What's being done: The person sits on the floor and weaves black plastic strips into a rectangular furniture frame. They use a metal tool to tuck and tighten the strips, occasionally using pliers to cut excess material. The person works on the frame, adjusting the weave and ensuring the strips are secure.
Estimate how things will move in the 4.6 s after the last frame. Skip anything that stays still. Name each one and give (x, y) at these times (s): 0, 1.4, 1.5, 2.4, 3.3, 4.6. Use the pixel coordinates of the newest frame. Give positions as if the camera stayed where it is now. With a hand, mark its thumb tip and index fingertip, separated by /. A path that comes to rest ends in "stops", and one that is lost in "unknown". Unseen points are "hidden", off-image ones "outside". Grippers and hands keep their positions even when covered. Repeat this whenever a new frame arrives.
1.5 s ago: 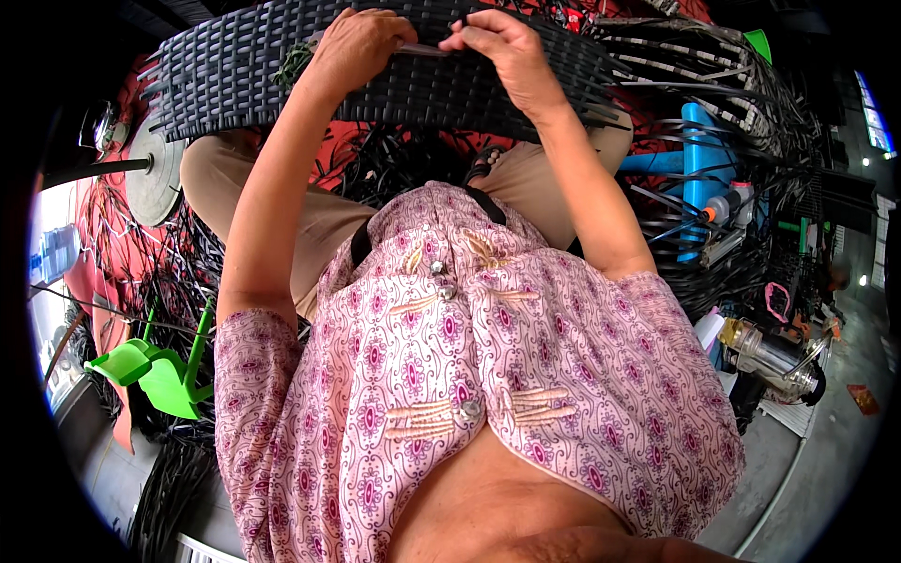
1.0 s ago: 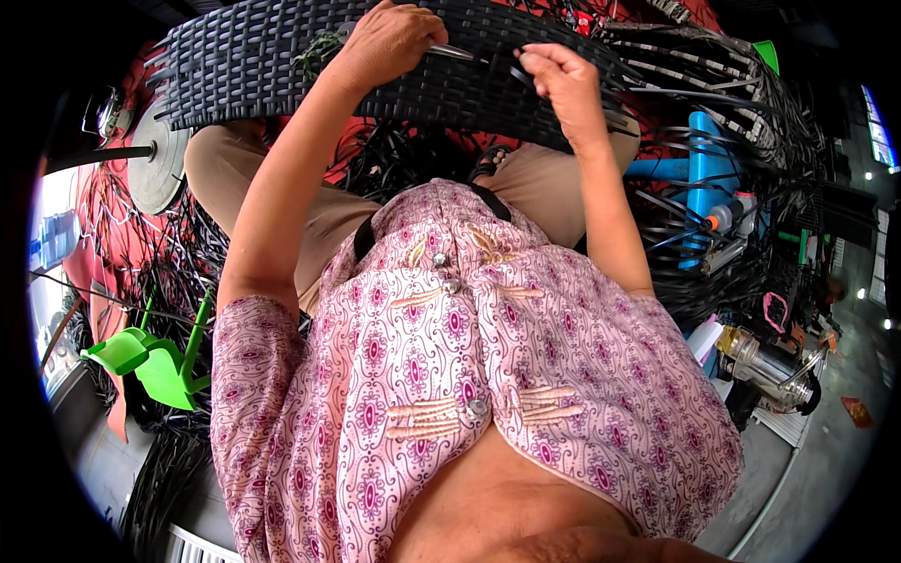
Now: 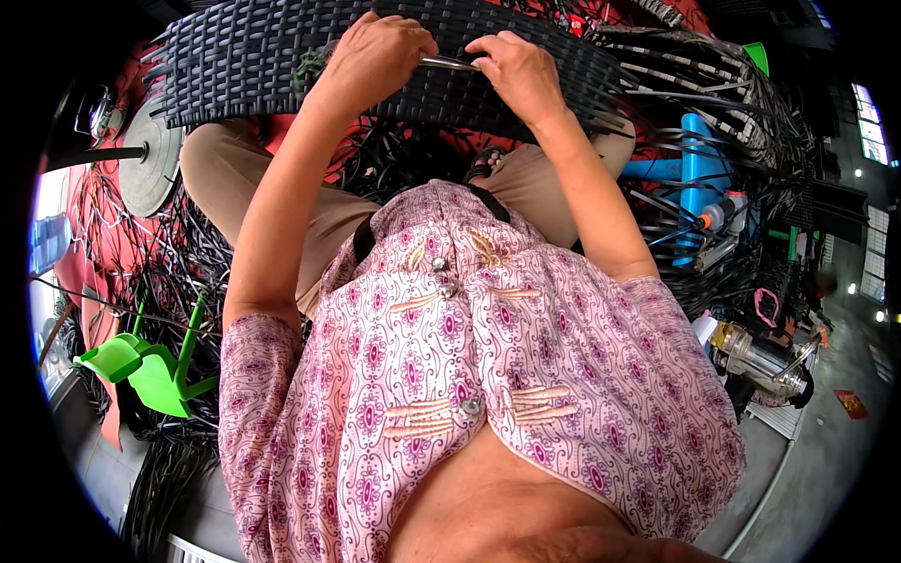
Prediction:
metal weaving tool with green string: (401, 58) (366, 37) (367, 37) (380, 44) (319, 50) (344, 38)
black plastic weaving strip: (476, 61) (446, 36) (451, 39) (450, 52) (411, 28) (423, 44)
left hand: (419, 48)/(427, 46) (381, 30)/(387, 30) (384, 30)/(389, 30) (399, 35)/(406, 33) (324, 47)/(341, 37) (357, 38)/(362, 37)
right hand: (478, 61)/(473, 48) (453, 21)/(443, 24) (460, 22)/(450, 24) (457, 56)/(463, 53) (397, 10)/(404, 8) (433, 44)/(439, 43)

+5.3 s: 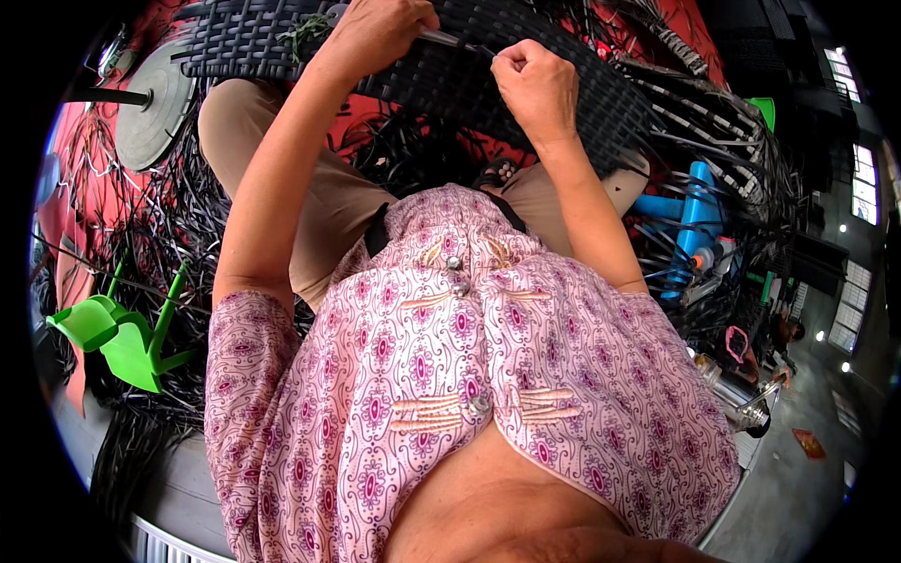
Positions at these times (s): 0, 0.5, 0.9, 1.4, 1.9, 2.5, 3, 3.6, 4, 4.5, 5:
metal weaving tool with green string: (405, 27) (390, 25) (378, 30) (331, 20) (342, 14) (354, 8) (366, 18) (354, 13) (314, 12) (321, 7) (311, 7)
black plastic weaving strip: (486, 52) (463, 39) (442, 40) (428, 14) (401, 5) (466, 34) (431, 30) (404, 22) (399, 19) (382, 2) outside
left hand: (420, 30)/(424, 30) (406, 26)/(410, 23) (392, 21)/(398, 16) (337, 18)/(353, 9) (365, 16)/(369, 11) (357, 11)/(363, 9) (379, 18)/(383, 16) (361, 10)/outside (317, 9)/(319, 1) (308, 10)/(314, 7) (307, 8)/(308, 3)
right hand: (502, 56)/(503, 61) (466, 45)/(471, 36) (451, 44)/(450, 32) outside outside/(407, 0) outside (444, 32)/(449, 27) (408, 31)/(412, 15) (400, 29)/(412, 18) outside outside

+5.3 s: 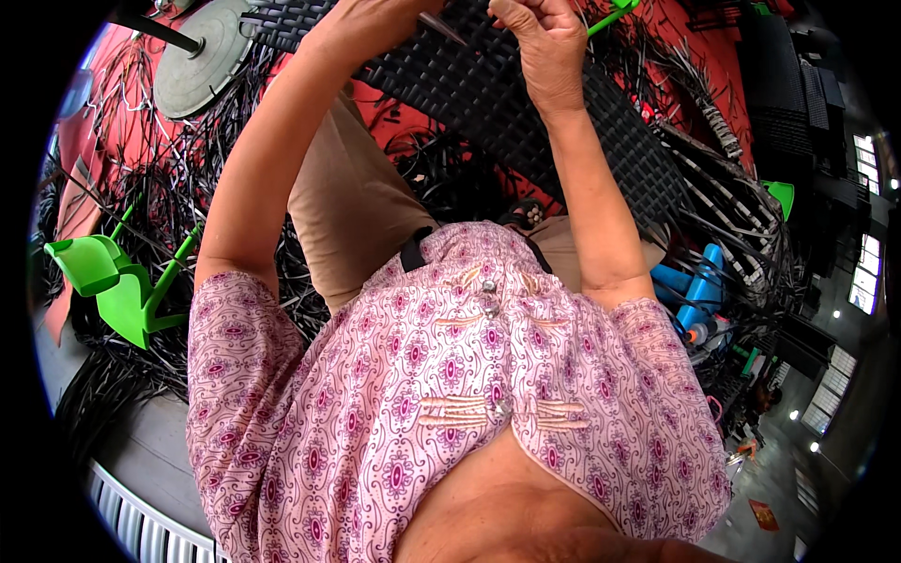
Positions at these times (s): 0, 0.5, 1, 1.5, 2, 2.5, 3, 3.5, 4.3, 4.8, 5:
metal weaving tool with green string: (425, 18) (398, 15) (413, 8) (404, 20) (406, 13) (410, 1) (406, 14) (424, 25) (424, 30) (412, 14) (420, 14)
black plastic weaving strip: (496, 31) (464, 33) (475, 47) (502, 62) (519, 80) (515, 80) (513, 78) (498, 69) (484, 56) (470, 47) (495, 59)
left hand: (422, 22)/(431, 13) (417, 30)/(429, 25) (428, 28)/(433, 21) (400, 25)/(420, 17) (415, 20)/(432, 18) (427, 16)/(441, 15) (409, 11)/(419, 12) (437, 24)/(449, 20) (458, 50)/(449, 37) (462, 48)/(445, 32) (458, 42)/(437, 27)
right hand: (496, 2)/(502, 3) (474, 28)/(472, 28) (486, 39)/(477, 38) (541, 58)/(524, 51) (556, 75)/(540, 68) (554, 76)/(537, 69) (554, 77)/(535, 69) (517, 64)/(509, 50) (482, 45)/(487, 42) (468, 49)/(484, 38) (525, 64)/(544, 43)

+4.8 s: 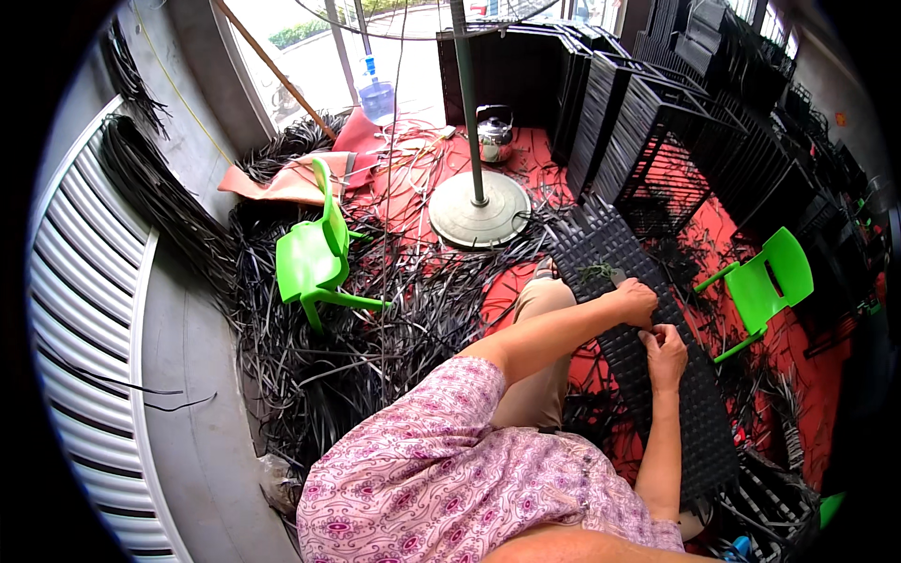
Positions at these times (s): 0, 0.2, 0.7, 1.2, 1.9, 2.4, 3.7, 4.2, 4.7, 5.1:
black woven rattan panel: (650, 345) (650, 345) (653, 354) (647, 351) (660, 351) (663, 408) stops
metal weaving tool with green string: (628, 293) (632, 296) (605, 260) (543, 210) (557, 221) (609, 338) (639, 418) (669, 393) (666, 385) (672, 393)
black plastic weaving strip: (649, 332) (659, 346) hidden hidden hidden hidden (702, 476) (689, 470) (684, 465) (679, 463)
left hand: (643, 331)/(639, 316) (643, 326)/(636, 310) (624, 285)/(618, 272) (565, 209)/(551, 205) (565, 228)/(569, 228) (608, 333)/(592, 339) (637, 415)/(631, 414) (668, 392)/(666, 386) (667, 382)/(666, 375) (675, 394)/(674, 387)
right hand: (648, 332)/(659, 329) (673, 356)/(690, 345) (728, 458)/(752, 466) (721, 467)/(746, 477) (739, 455)/(747, 452) (769, 482)/(777, 492) (725, 507)/(728, 495) (712, 500)/(713, 490) (705, 496)/(706, 486) (699, 488)/(699, 480)

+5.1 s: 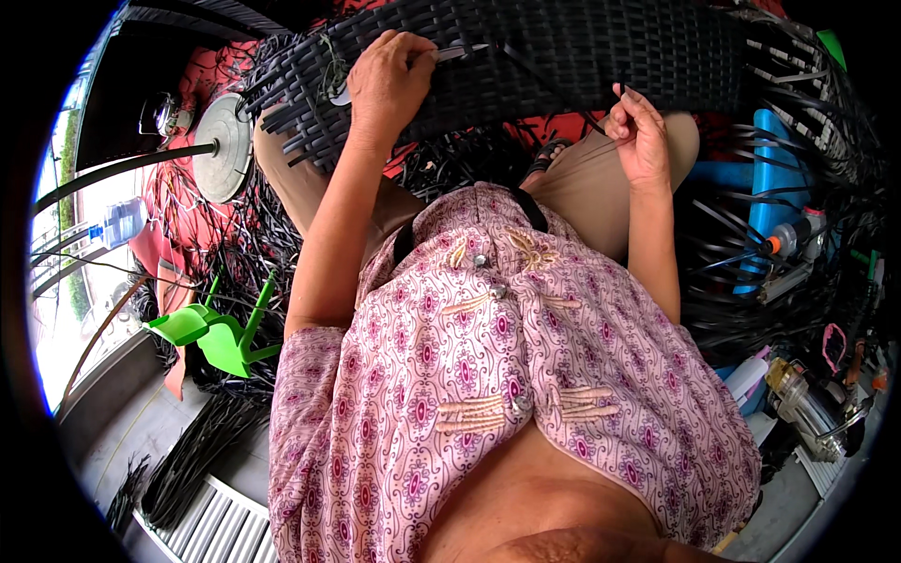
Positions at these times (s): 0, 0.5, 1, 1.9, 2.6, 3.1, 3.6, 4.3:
metal weaving tool with green string: (415, 62) (404, 70) (404, 70) (372, 82) (351, 101) (280, 189) (371, 126) (360, 85)
black plastic weaving strip: (563, 93) (531, 53) (488, 52) (437, 49) (495, 50) (497, 67) (500, 89) (514, 106)
left hand: (430, 54)/(423, 49) (498, 90)/(508, 48) (529, 140)/(547, 121) (441, 58)/(410, 56) (371, 91)/(347, 103) (281, 190)/(274, 207) (367, 131)/(370, 131) (366, 77)/(366, 73)
right hand: (626, 96)/(615, 87) (556, 55)/(559, 55) (498, 49)/(506, 50) (458, 54)/(468, 59) (512, 54)/(490, 16) (346, 172)/(340, 143) (553, 125)/(541, 119) (574, 94)/(553, 84)

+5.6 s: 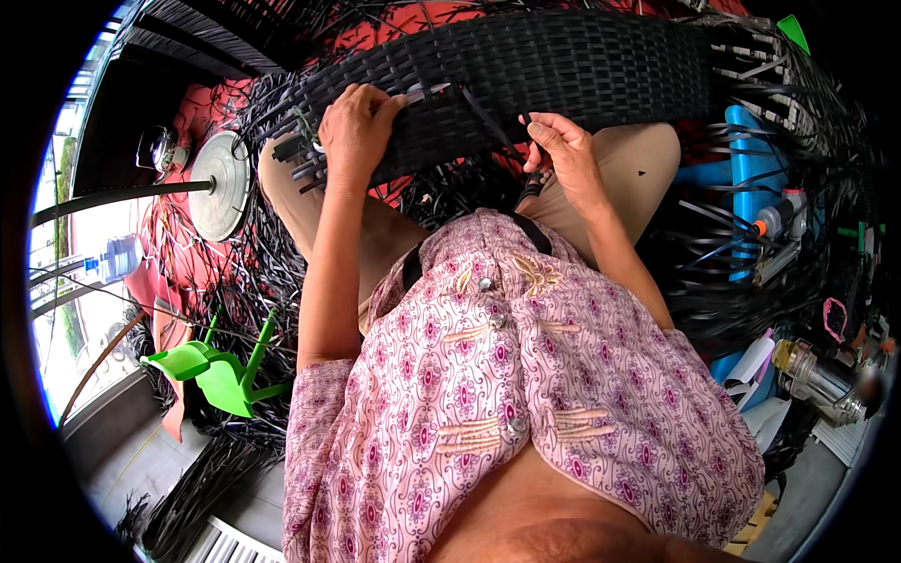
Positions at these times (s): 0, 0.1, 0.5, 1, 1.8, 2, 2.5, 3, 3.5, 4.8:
metal weaving tool with green string: (394, 103) (397, 104) (384, 110) (384, 110) (331, 133) (347, 120) (342, 136) (307, 193) (336, 148) (324, 143)
black plastic weaving strip: (496, 129) (492, 126) (473, 98) (448, 91) (415, 95) (408, 96) (436, 85) (439, 100) (443, 117) hidden
left hand: (400, 99)/(384, 107) (407, 99)/(391, 103) (472, 141)/(471, 105) (447, 138)/(448, 119) (373, 117)/(360, 112) (397, 110)/(374, 108) (365, 123)/(341, 138) (305, 200)/(305, 218) (334, 148)/(330, 145) (347, 127)/(342, 127)
right hand: (533, 125)/(520, 122) (523, 124)/(513, 125) (482, 88)/(488, 91) (456, 85)/(468, 88) (408, 98)/(421, 99) (423, 92)/(437, 92) (463, 99)/(439, 65) (349, 183)/(343, 163) (463, 125)/(451, 120) (425, 123)/(419, 121)

